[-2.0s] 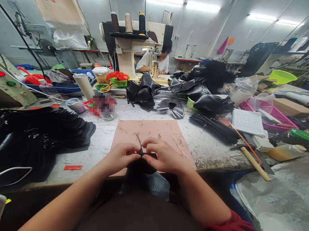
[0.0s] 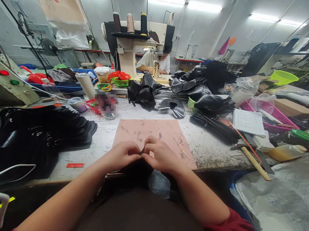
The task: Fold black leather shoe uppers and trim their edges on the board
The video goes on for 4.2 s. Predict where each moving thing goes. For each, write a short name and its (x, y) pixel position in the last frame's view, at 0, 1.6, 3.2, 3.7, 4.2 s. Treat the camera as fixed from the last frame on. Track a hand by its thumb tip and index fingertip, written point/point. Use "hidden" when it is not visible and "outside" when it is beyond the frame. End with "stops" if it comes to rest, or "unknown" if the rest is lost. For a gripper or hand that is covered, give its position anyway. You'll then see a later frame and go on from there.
black leather shoe upper with zipper: (138, 170) (139, 171) (145, 75) stops
black zipper strip: hidden hidden hidden (206, 118) (188, 134)
right hand: (144, 155)/(148, 159) (142, 153)/(145, 156) (150, 65)/(151, 65) (208, 118)/(207, 113) (199, 133)/(197, 132)

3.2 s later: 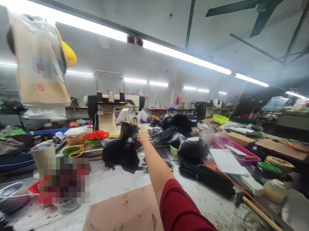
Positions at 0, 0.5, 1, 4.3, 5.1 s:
black zipper strip: hidden (201, 166) (198, 194) (172, 189) (172, 189)
right hand: (134, 129)/(135, 128) (202, 171)/(198, 164) (205, 200)/(202, 198) unknown

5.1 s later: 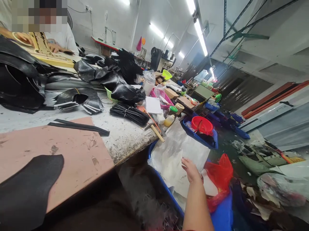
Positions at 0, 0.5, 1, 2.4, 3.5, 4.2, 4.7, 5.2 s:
stack of white patches: (186, 168) (68, 163) (5, 192) outside outside stops
right hand: (178, 156)/(179, 162) (44, 174)/(65, 172) outside outside/(4, 158) (60, 165)/(64, 160) (56, 169)/(54, 170) (58, 168)/(64, 161) (60, 167)/(64, 161)

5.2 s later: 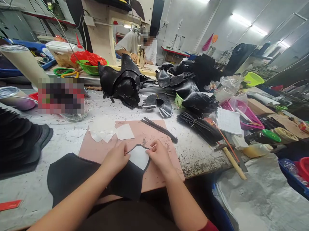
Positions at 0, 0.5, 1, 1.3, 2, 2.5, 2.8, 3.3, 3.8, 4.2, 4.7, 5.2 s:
black leather shoe upper with white seam tape: (101, 178) (101, 178) (107, 179) (134, 180) (130, 189) stops
white reinforcement patch: (139, 157) (131, 158) (129, 180) stops
white reinforcement patch: (125, 132) (125, 132) (118, 135) (121, 137) (122, 137) (122, 139) (102, 157) (95, 182) (72, 180) (85, 186) (95, 182) (100, 175)
left hand: (126, 154)/(125, 153) (117, 152)/(118, 149) (92, 199)/(108, 183) (133, 208)/(137, 188) (86, 204)/(96, 193) (92, 207)/(96, 193) (72, 199)/(81, 190) (82, 184)/(75, 186) (71, 185)/(79, 173) (80, 193)/(85, 180) (83, 182)/(79, 177) (87, 176)/(82, 176)
right hand: (149, 151)/(152, 148) (137, 159)/(132, 156) (126, 134)/(118, 129) (122, 135)/(123, 132) (124, 133)/(125, 130) (118, 132)/(120, 132) (110, 148)/(113, 149) (108, 175)/(105, 172) (80, 201)/(78, 193) (100, 179)/(103, 172) (111, 177)/(108, 180) (115, 169)/(111, 170)

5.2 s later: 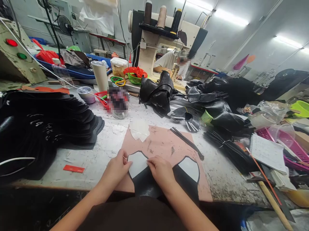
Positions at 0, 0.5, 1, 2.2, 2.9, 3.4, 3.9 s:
black zipper strip: (188, 142) (188, 142) (188, 142) (184, 137) (186, 142) (165, 173) (168, 176)
black leather shoe upper with white seam tape: (165, 183) (165, 183) (165, 183) (165, 183) (158, 170) (121, 147) (171, 122)
stack of white patches: (139, 130) (139, 130) (139, 130) (138, 120) (143, 126) stops
white reinforcement patch: (189, 168) (189, 168) (189, 168) (189, 168) (185, 178) hidden hidden
white reinforcement patch: (138, 164) (138, 165) (138, 165) (135, 161) (115, 164) hidden hidden
left hand: (129, 161)/(126, 159) (130, 163)/(127, 160) (130, 163)/(132, 160) (132, 110)/(132, 109) (154, 171)/(159, 172) (119, 142)/(120, 140) (167, 119)/(166, 121)
right hand: (150, 162)/(146, 163) (151, 162)/(146, 163) (150, 163)/(144, 160) (185, 146)/(181, 143) (185, 145)/(179, 140) (169, 183)/(159, 171) (178, 148)/(173, 146)

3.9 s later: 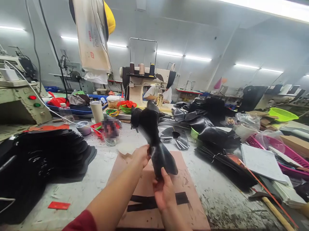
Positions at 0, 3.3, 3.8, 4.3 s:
black zipper strip: (154, 201) (142, 206) stops
black leather shoe upper with white seam tape: (155, 144) (157, 176) stops
left hand: (152, 142)/(153, 143) (135, 224)/(138, 222) (135, 226)/(136, 224) (140, 226)/(136, 225)
right hand: (162, 169)/(159, 167) (148, 204)/(149, 199) (150, 202)/(150, 197) (148, 204)/(148, 198)

